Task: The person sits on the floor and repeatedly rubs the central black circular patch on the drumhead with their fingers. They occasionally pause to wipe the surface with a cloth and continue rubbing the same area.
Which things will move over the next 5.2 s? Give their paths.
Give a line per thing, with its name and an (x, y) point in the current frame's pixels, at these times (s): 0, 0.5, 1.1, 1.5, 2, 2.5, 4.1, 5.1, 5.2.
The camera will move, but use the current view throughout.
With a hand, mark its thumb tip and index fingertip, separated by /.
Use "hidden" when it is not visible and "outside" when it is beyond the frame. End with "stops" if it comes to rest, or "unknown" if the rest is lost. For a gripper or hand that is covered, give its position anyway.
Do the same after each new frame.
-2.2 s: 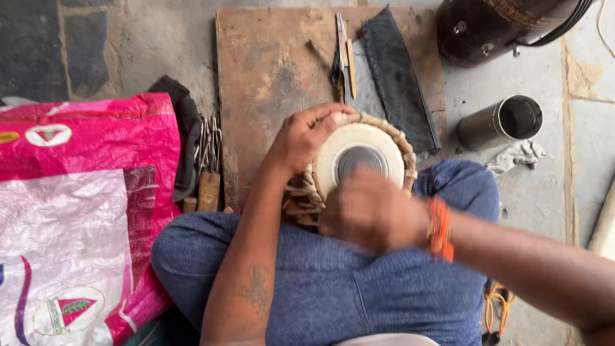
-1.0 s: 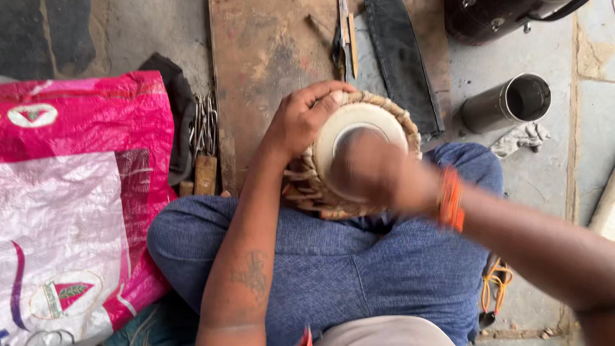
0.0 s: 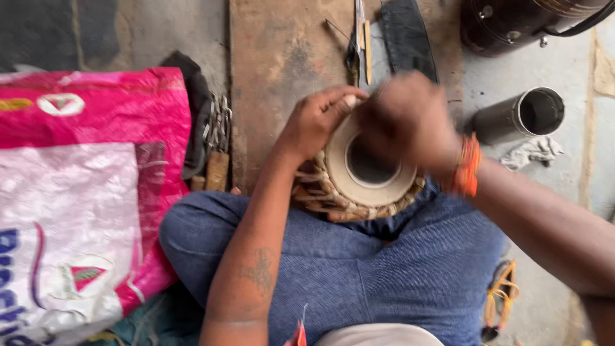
black polishing stone: (381, 123) (380, 118) (380, 113) (382, 114) (385, 116) hidden (400, 117) (391, 153) (392, 147)
right hand: (352, 147)/(351, 132) (357, 144)/(355, 125) (350, 156)/(352, 145) (346, 176)/(350, 165) (355, 156)/(361, 143) (344, 176)/(349, 161) (376, 146)/(386, 138) (370, 136)/(375, 129) (393, 118)/(392, 114)

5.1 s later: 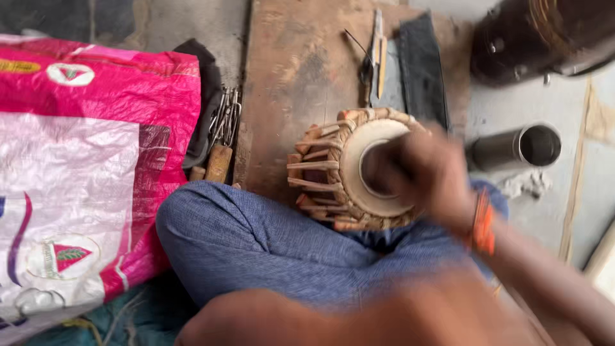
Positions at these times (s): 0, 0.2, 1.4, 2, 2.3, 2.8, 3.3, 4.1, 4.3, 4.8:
small tabla drum with leather lacing: (363, 170) (363, 170) (366, 170) (365, 172) (362, 171) (350, 173) (333, 165) (337, 162) (342, 161) (343, 166)
black polishing stone: (396, 166) (397, 161) (404, 125) (395, 126) (396, 121) (357, 163) hidden hidden hidden hidden
right hand: (377, 147)/(383, 141) (401, 132)/(400, 128) (382, 160)/(385, 149) (354, 146)/(358, 126) (355, 141)/(363, 111) (391, 134)/(396, 77) (366, 124)/(356, 106) (372, 117)/(362, 102) (376, 113)/(365, 99) (377, 111)/(365, 98)

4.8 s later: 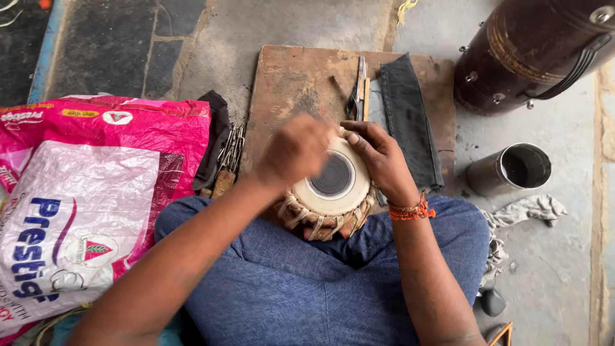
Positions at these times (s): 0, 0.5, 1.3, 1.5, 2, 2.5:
left hand: (340, 157)/(341, 155) (349, 165)/(350, 163) (354, 175)/(355, 175) (346, 163)/(346, 162) (341, 159)/(340, 159) (350, 181)/(349, 182)

